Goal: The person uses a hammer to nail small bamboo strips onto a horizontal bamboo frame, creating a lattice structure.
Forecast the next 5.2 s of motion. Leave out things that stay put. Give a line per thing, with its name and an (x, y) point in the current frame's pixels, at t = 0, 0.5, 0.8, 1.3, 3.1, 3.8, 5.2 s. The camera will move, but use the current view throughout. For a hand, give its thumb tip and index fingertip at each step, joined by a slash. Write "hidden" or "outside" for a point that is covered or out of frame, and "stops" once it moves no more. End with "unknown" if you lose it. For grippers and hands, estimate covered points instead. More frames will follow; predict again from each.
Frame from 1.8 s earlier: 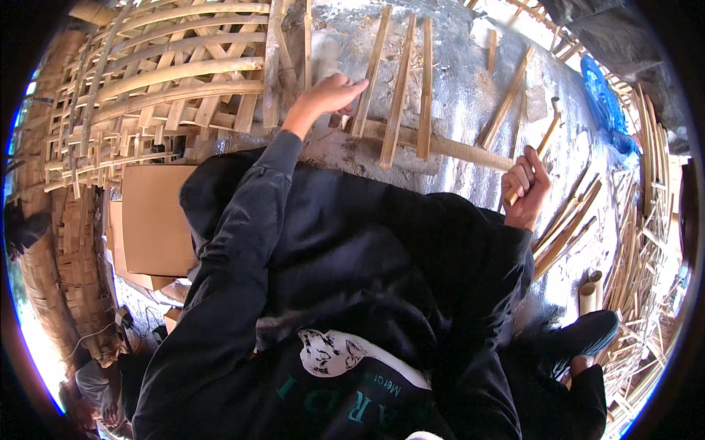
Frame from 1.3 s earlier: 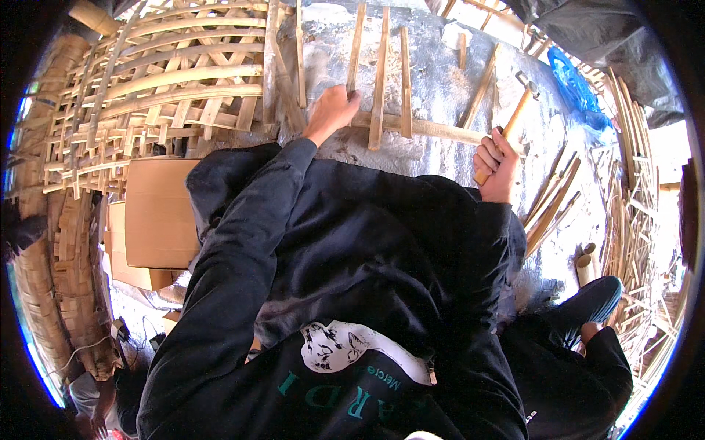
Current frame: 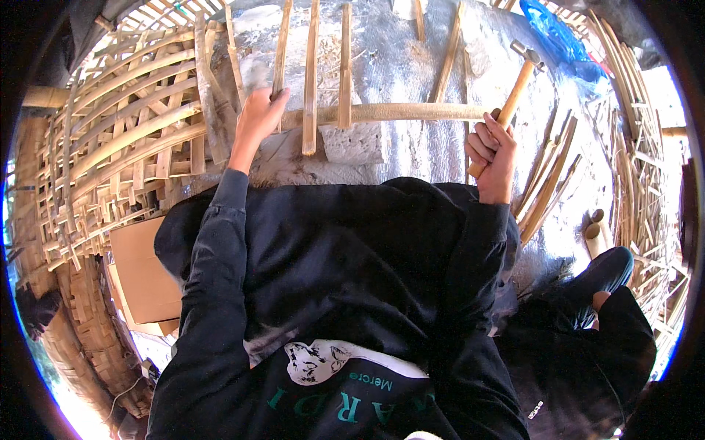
hammer with wooden handle: (509, 108) (489, 88) (478, 78) (447, 63) (474, 78) stops
bamboo frame with attached strips: (380, 112) (381, 129) (379, 133) (379, 139) stops
left hand: (289, 91)/(273, 109) (296, 104)/(277, 123) (295, 111)/(272, 131) (294, 115)/(273, 133) (297, 116)/(280, 136) stops
right hand: (491, 117)/(490, 115) (467, 104)/(477, 109) (456, 93)/(466, 100) (431, 87)/(441, 92) (458, 93)/(459, 89) stops

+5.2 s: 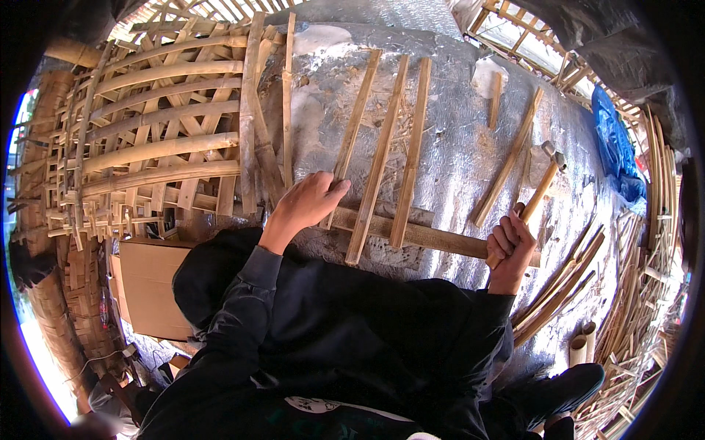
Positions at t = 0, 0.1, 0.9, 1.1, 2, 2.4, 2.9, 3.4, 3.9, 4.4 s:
left hand: (348, 182)/(323, 192) (348, 182)/(323, 192) (349, 182)/(322, 192) (349, 182)/(325, 190) (350, 175)/(334, 185) (349, 177)/(333, 185) (346, 186)/(329, 191) (347, 183)/(325, 195) (348, 183)/(322, 197) (399, 224)/(412, 189)

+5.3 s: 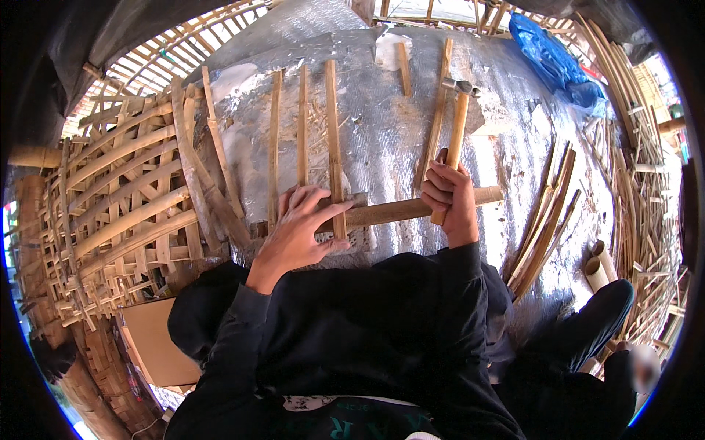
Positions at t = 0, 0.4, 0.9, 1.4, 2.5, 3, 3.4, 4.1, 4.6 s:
hammer with wooden handle: (455, 146) (454, 147) (446, 144) (423, 142) (413, 159) (419, 154) (421, 168) (422, 177) (471, 204)
left hand: (350, 247)/(350, 205) (345, 242)/(343, 193) (344, 236)/(340, 194) (342, 234)/(334, 194) (342, 231)/(336, 191) (340, 230)/(334, 191) (341, 233)/(337, 195) (344, 230)/(342, 194) (350, 230)/(343, 191)
right hand: (437, 161)/(444, 167) (435, 162)/(442, 166) (424, 166)/(436, 168) (400, 167)/(412, 169) (405, 200)/(411, 200) (408, 200)/(416, 204) (404, 209)/(414, 217) (401, 211)/(413, 214) (466, 223)/(463, 238)

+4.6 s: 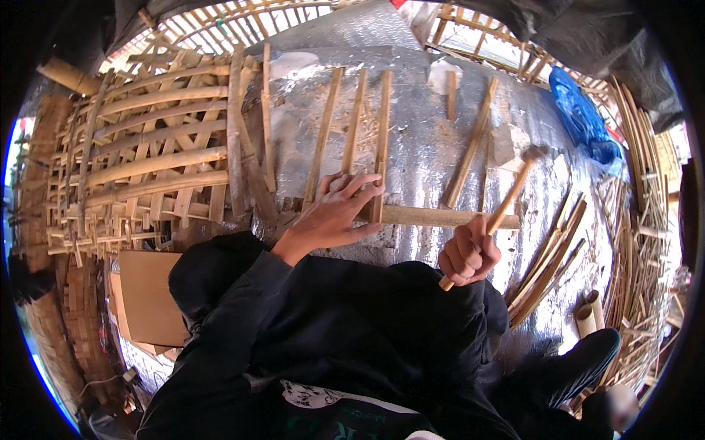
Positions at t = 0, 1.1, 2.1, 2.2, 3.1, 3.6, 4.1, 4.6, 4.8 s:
hammer with wooden handle: (497, 217) (499, 229) (454, 241) (453, 243) (464, 233) (466, 229) (461, 232) (437, 225) (435, 227)
left hand: (379, 225)/(380, 188) (382, 221)/(380, 187) (348, 324)/(352, 300) (351, 331)/(352, 307) (308, 195)/(303, 188) (297, 197)/(291, 193) (292, 222)/(297, 213) (380, 191)/(383, 188) (386, 202)/(388, 198)
right hand: (491, 232)/(485, 246) (466, 264)/(472, 271) (432, 246)/(435, 258) (429, 248)/(433, 259) (441, 234)/(447, 255) (443, 229)/(449, 248) (441, 236)/(445, 251) (420, 244)/(428, 261) (418, 249)/(426, 265)

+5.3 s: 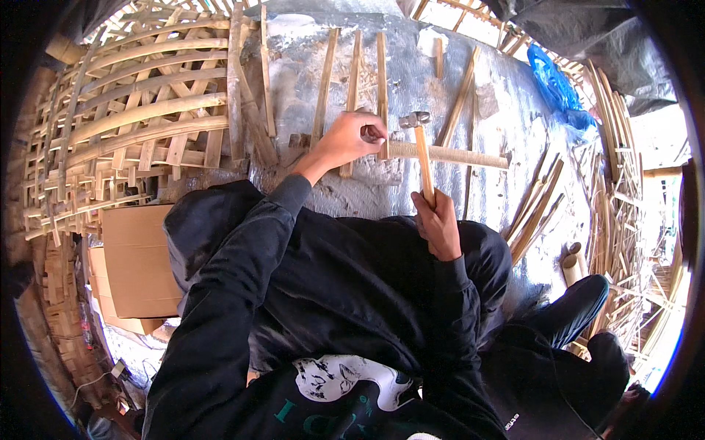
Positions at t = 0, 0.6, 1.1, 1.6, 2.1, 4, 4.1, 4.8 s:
hammer with wooden handle: (425, 167) (421, 169) (423, 167) (425, 161) (412, 137) (419, 165) (421, 163) (428, 171)
left hand: (383, 142)/(385, 136) (384, 141)/(378, 121) (385, 142)/(378, 120) (389, 142)/(380, 120) (388, 144)/(379, 121) (385, 144)/(379, 121) (385, 144)/(379, 121) (389, 166)/(393, 126)
right hand: (414, 194)/(420, 209) (413, 198)/(423, 211) (423, 194)/(435, 198) (421, 184)/(433, 188) (412, 159)/(424, 160) (424, 195)/(433, 197) (423, 194)/(433, 197) (427, 195)/(434, 204)

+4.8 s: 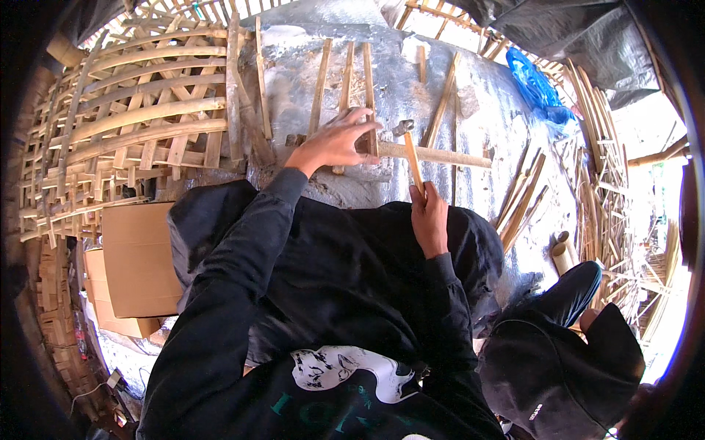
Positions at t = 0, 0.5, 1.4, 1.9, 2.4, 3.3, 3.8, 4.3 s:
hammer with wooden handle: (414, 165) (429, 138) (432, 137) (445, 143) (444, 145) (431, 166) (409, 152) (407, 157)
short bamboo strip: (369, 97) (368, 98) (366, 88) (364, 84) (364, 87) (364, 92) stops
left hand: (378, 163)/(380, 126) (367, 164)/(374, 131) (364, 158)/(370, 131) (363, 153)/(369, 128) (361, 156)/(365, 130) (366, 154)/(369, 130) (375, 159)/(378, 129) (379, 157)/(376, 128)
right hand: (414, 188)/(422, 196) (418, 156)/(429, 161) (418, 150)/(428, 157) (415, 146)/(429, 153) (411, 143)/(425, 151) (422, 173)/(422, 184) (413, 175)/(423, 179) (413, 179)/(421, 178)

